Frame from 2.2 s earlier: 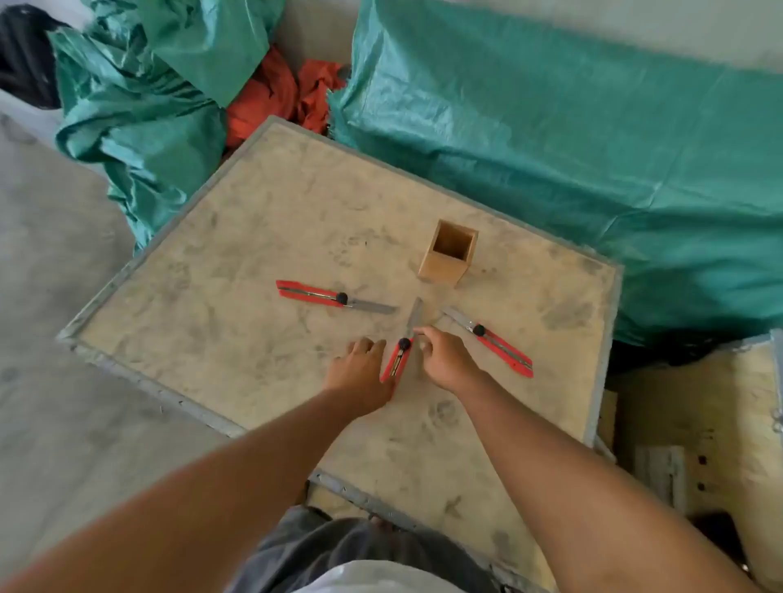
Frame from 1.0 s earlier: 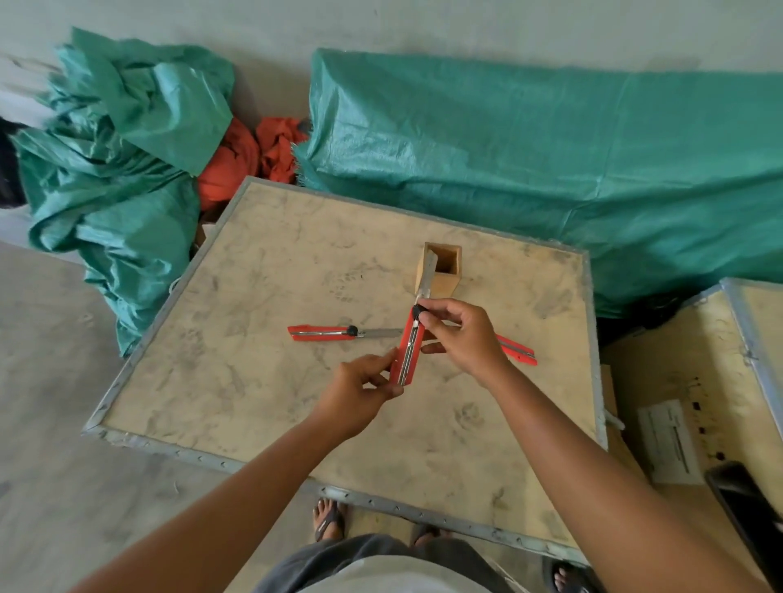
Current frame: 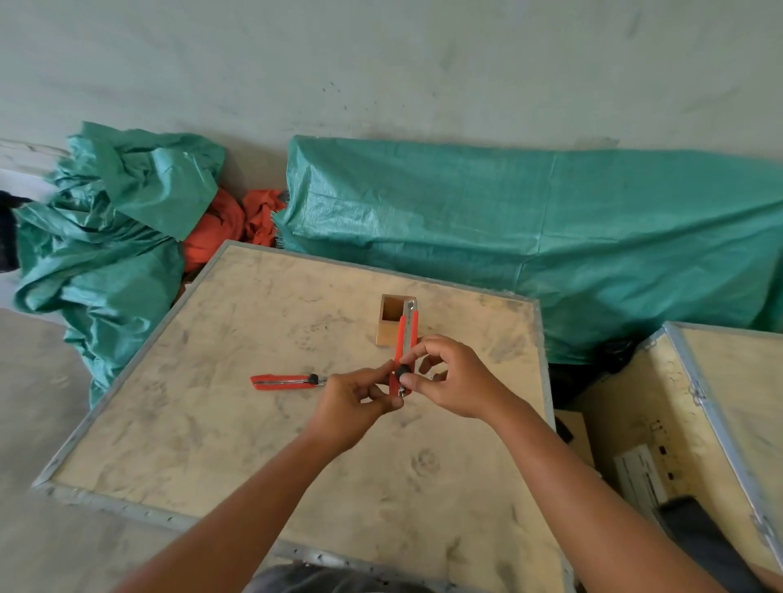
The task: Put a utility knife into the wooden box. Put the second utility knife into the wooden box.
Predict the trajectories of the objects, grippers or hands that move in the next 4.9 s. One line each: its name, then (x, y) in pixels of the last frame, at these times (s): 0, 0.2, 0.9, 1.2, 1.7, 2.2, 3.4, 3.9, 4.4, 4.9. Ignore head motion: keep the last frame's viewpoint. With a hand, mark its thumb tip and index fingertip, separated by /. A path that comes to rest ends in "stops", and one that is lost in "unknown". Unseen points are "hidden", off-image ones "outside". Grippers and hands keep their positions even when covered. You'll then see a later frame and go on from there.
red utility knife: (406, 345) (420, 340) (420, 310) (417, 280) (409, 301) stops
red utility knife: (288, 381) (288, 381) (288, 381) (288, 381) (288, 381) (288, 381) (335, 369) (395, 361) (408, 337) (400, 327)
left hand: (401, 400)/(402, 361) (419, 396)/(418, 355) (405, 354)/(408, 319) (401, 319)/(399, 289) (397, 326)/(394, 307) (350, 337)/(346, 322) (316, 384)/(323, 373) (390, 409)/(386, 364) (402, 381)/(402, 345) (399, 378)/(394, 342)
right hand: (402, 378)/(401, 365) (416, 372)/(422, 359) (422, 313)/(420, 295) (420, 286)/(420, 270) (413, 303)/(409, 292) (391, 330)/(391, 322) (356, 347)/(353, 336) (402, 328)/(399, 319) (411, 350)/(403, 339) (397, 353)/(402, 342)

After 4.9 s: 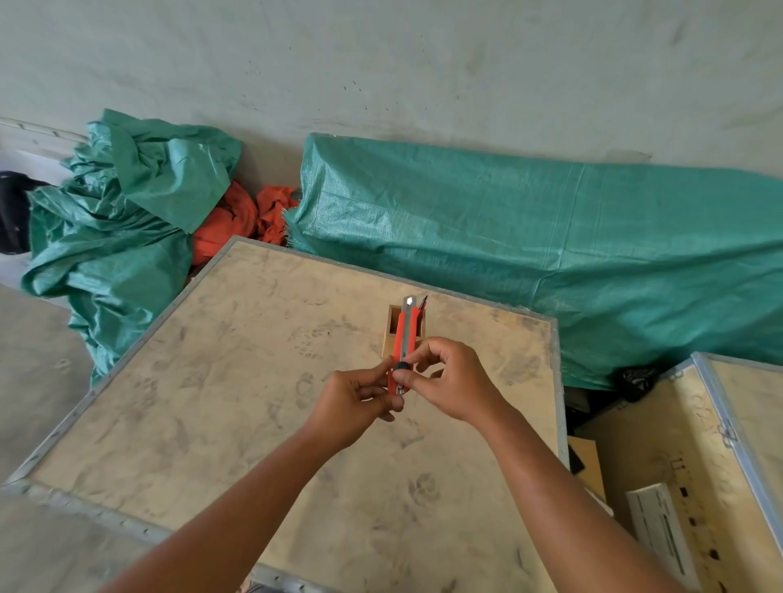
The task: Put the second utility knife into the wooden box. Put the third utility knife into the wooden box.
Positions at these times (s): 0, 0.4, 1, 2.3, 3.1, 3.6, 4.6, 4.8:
red utility knife: (404, 344) (398, 333) (413, 322) (399, 316) stops
red utility knife: (464, 411) (464, 411) (464, 411) (464, 411) (457, 445) (434, 398) (418, 355) (422, 361)
left hand: (398, 400)/(395, 360) (391, 394)/(390, 353) (395, 373)/(398, 334) (417, 356)/(418, 346) (418, 403)/(421, 395) (405, 398)/(410, 369) (399, 406)/(408, 366) (402, 412)/(411, 372)
right hand: (398, 372)/(405, 360) (392, 363)/(396, 347) (419, 332)/(416, 316) (459, 391)/(449, 380) (452, 434)/(438, 414) (435, 384)/(433, 347) (419, 388)/(411, 365) (416, 392)/(425, 379)

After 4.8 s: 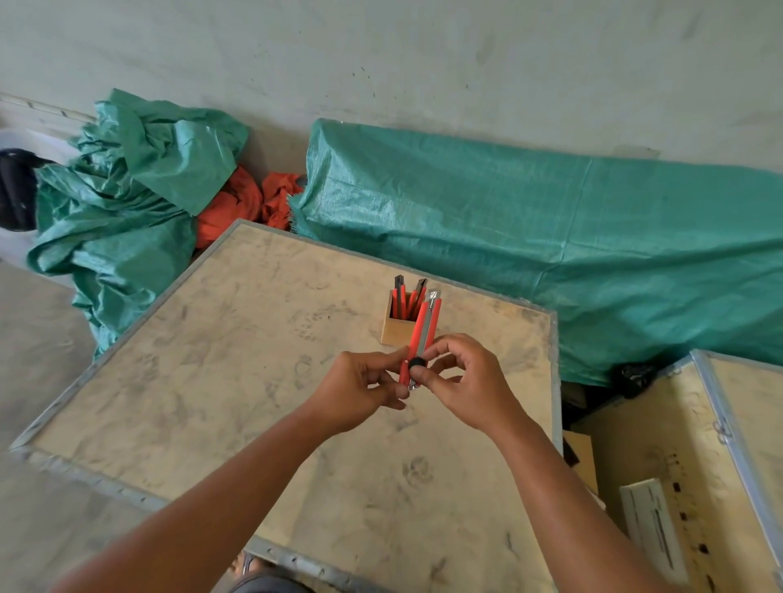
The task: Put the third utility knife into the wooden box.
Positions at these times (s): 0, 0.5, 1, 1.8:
red utility knife: (421, 340) (425, 336) (428, 310) (413, 298)
left hand: (400, 390)/(410, 351) (403, 384)/(413, 346) (403, 352)/(414, 320) (395, 323)/(391, 302)
right hand: (414, 371)/(424, 358) (419, 367)/(424, 352) (434, 318)/(434, 299) (423, 314)/(418, 297)

